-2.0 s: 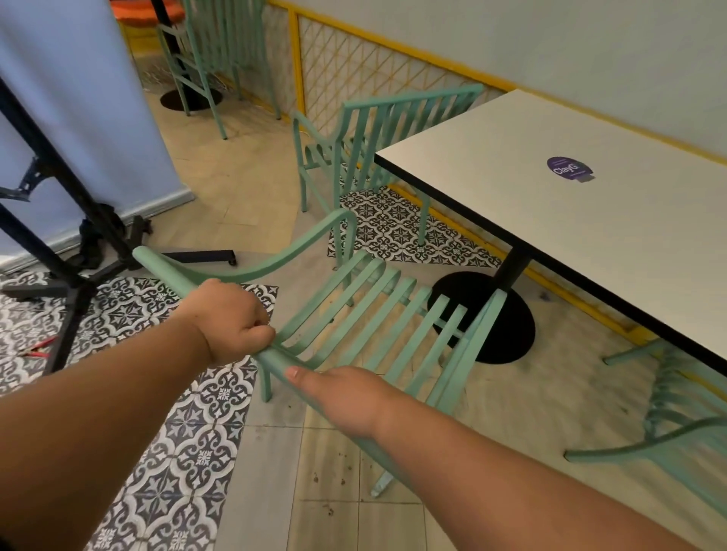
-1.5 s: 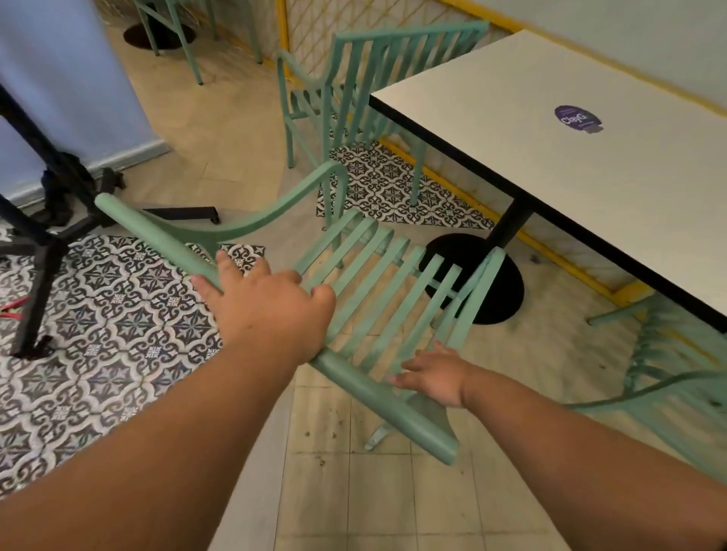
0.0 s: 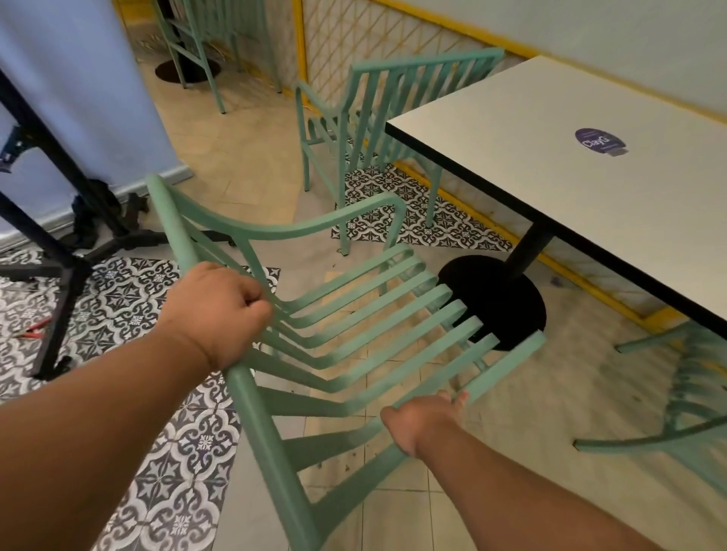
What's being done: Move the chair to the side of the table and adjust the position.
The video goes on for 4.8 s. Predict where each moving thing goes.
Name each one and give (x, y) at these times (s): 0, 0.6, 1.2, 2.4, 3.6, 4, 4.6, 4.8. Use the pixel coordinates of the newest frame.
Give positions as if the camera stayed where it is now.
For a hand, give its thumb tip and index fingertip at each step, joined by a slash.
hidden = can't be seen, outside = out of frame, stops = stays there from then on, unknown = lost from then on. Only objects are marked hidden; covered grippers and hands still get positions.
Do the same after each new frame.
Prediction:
mint green slatted armchair: (346, 347) (348, 346) (341, 343) (375, 346) (398, 345) stops
left hand: (261, 301)/(253, 324) (305, 353)/(255, 312) (250, 353)/(202, 305) (314, 379)/(268, 329) (238, 407)/(217, 290) outside outside outside
right hand: (395, 395)/(414, 415) (400, 439)/(428, 423) (400, 441)/(428, 408) (447, 418)/(487, 433) (530, 468)/(544, 351) (325, 279)/(391, 233) (234, 88)/(287, 82) (222, 42)/(273, 46)

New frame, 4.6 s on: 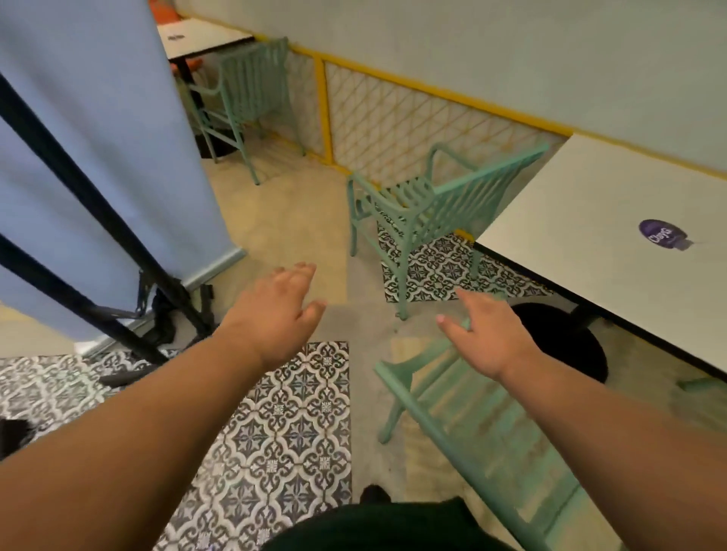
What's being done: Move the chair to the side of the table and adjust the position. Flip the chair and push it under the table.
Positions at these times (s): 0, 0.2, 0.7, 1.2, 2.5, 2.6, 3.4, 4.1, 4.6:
left hand: (320, 295)/(310, 257) (294, 240)/(285, 210) (288, 175)/(291, 155) (325, 142)/(332, 129) (404, 170)/(405, 167) (412, 182)/(412, 185) (419, 198)/(409, 204) (403, 193)/(395, 206) (398, 191)/(396, 199)
right hand: (438, 316)/(458, 288) (405, 263)/(425, 244) (373, 206)/(400, 195) (376, 167)/(406, 163) (436, 162)/(451, 166) (442, 165)/(456, 168) (457, 168)/(465, 180) (440, 168)/(445, 177) (424, 165)/(431, 177)

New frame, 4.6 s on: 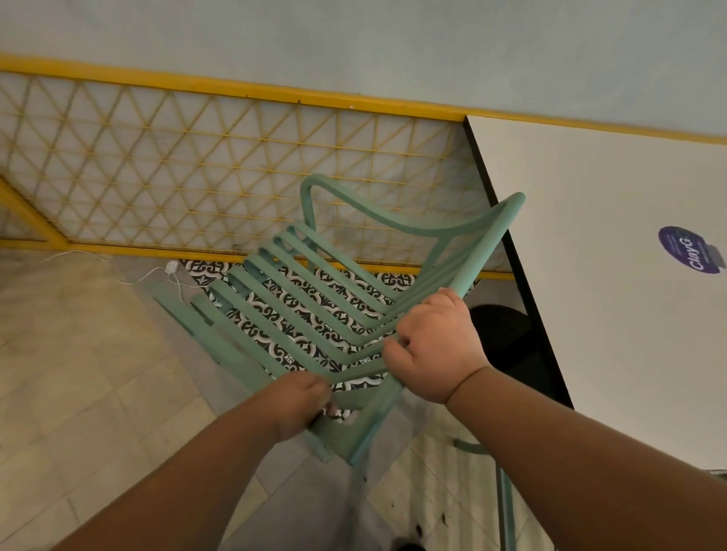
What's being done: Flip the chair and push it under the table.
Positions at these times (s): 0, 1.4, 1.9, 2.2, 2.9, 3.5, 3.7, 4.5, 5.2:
mint green slatted armchair: (338, 318) (337, 305) (336, 310) (340, 307) (315, 314) (315, 306) (311, 302) (315, 301) (332, 307)
left hand: (330, 384)/(337, 405) (421, 373)/(412, 349) (400, 375)/(403, 349) (394, 386)/(395, 351) (275, 396)/(299, 372) (389, 355)/(368, 347) (383, 331)/(379, 330) (390, 341)/(387, 340) (373, 368)/(373, 365)
right hand: (386, 332)/(420, 356) (444, 255)/(471, 259) (442, 261)/(473, 266) (440, 267)/(478, 278) (394, 299)/(438, 323) (423, 324)/(450, 309) (440, 316)/(464, 301) (435, 318)/(478, 318) (424, 352)/(483, 357)

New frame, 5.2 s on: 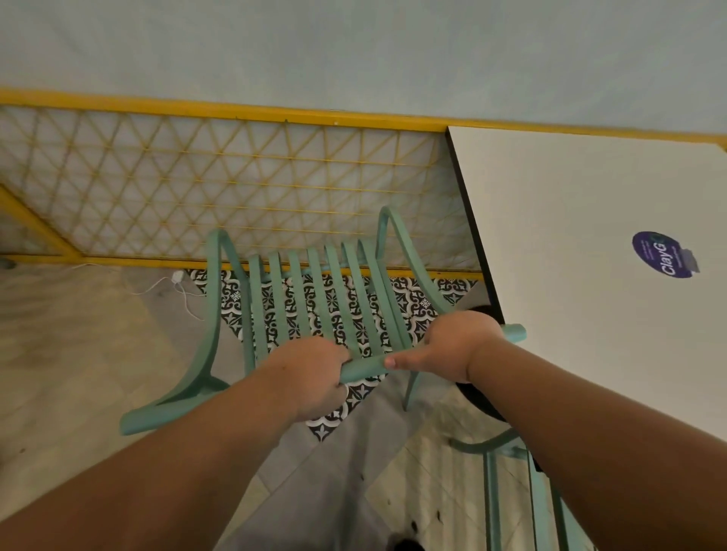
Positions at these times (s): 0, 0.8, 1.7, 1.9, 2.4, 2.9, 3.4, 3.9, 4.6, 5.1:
left hand: (339, 381)/(339, 378) (293, 341)/(265, 373) (245, 341)/(223, 364) (243, 332)/(220, 353) (230, 319)/(209, 342) (230, 328)/(159, 305) (241, 312)/(160, 309) (225, 311)/(169, 294) (198, 273)/(172, 249) (196, 259)/(172, 231)
right hand: (377, 368)/(441, 369) (382, 343)/(411, 359) (374, 361)/(414, 399) (367, 361)/(406, 399) (354, 356)/(395, 407) (354, 357)/(383, 385) (388, 377)/(404, 381) (388, 382)/(405, 377) (300, 391)/(320, 400) (283, 376)/(308, 403)

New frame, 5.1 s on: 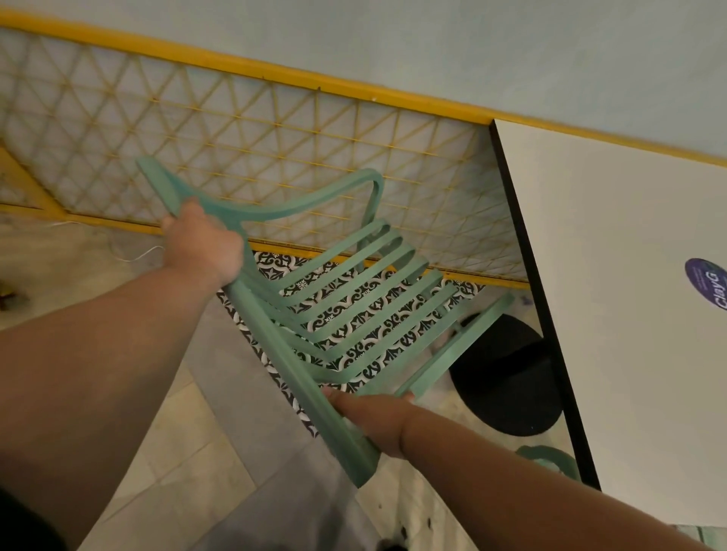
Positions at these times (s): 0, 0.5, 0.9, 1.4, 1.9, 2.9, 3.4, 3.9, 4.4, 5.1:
left hand: (219, 235)/(191, 198) (310, 316)/(246, 264) (292, 328)/(217, 286) (286, 323)/(217, 282) (255, 302)/(207, 252) (233, 268)/(212, 218) (228, 333)/(197, 267) (219, 307)/(200, 247) (212, 292)/(201, 232) (217, 298)/(207, 236)
right hand: (320, 387)/(331, 411) (325, 391)/(337, 402) (366, 396)/(395, 401) (396, 398)/(415, 368) (363, 410)/(396, 382) (330, 397)/(369, 380) (382, 391)/(399, 395) (394, 396)/(403, 396) (384, 400)/(395, 406) (383, 411)/(399, 386)

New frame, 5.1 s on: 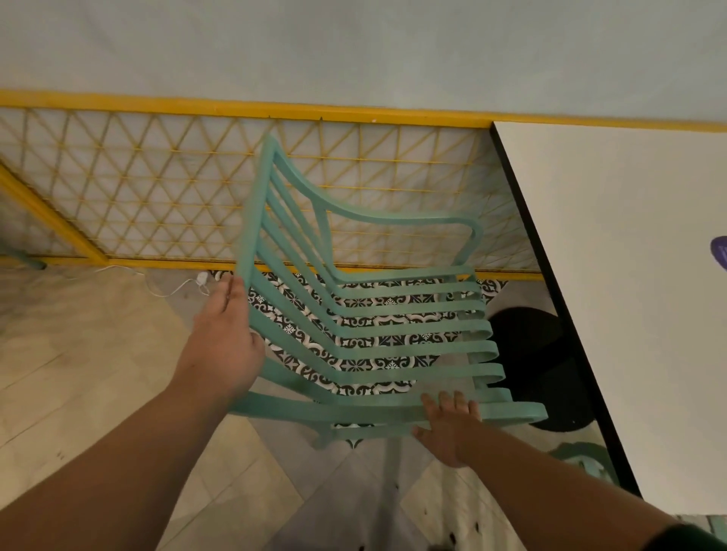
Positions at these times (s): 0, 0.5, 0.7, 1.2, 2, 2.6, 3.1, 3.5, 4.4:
mint green slatted armchair: (363, 320) (362, 315) (362, 315) (362, 315) (362, 315) (362, 315) (362, 315) (369, 300) (407, 291)
left hand: (249, 332)/(234, 276) (255, 348)/(259, 300) (238, 306)/(246, 260) (242, 211)/(266, 183) (297, 156)/(340, 135) (267, 155)/(310, 144) (270, 181)/(283, 195) (287, 172)/(267, 175) (335, 158)/(323, 170)
right hand: (415, 423)/(429, 396) (489, 392)/(479, 413) (475, 368)/(469, 384) (386, 294)/(410, 305) (357, 293)/(408, 317) (254, 245)/(310, 277) (240, 250)/(233, 293) (251, 228)/(246, 289) (317, 218)/(306, 263)

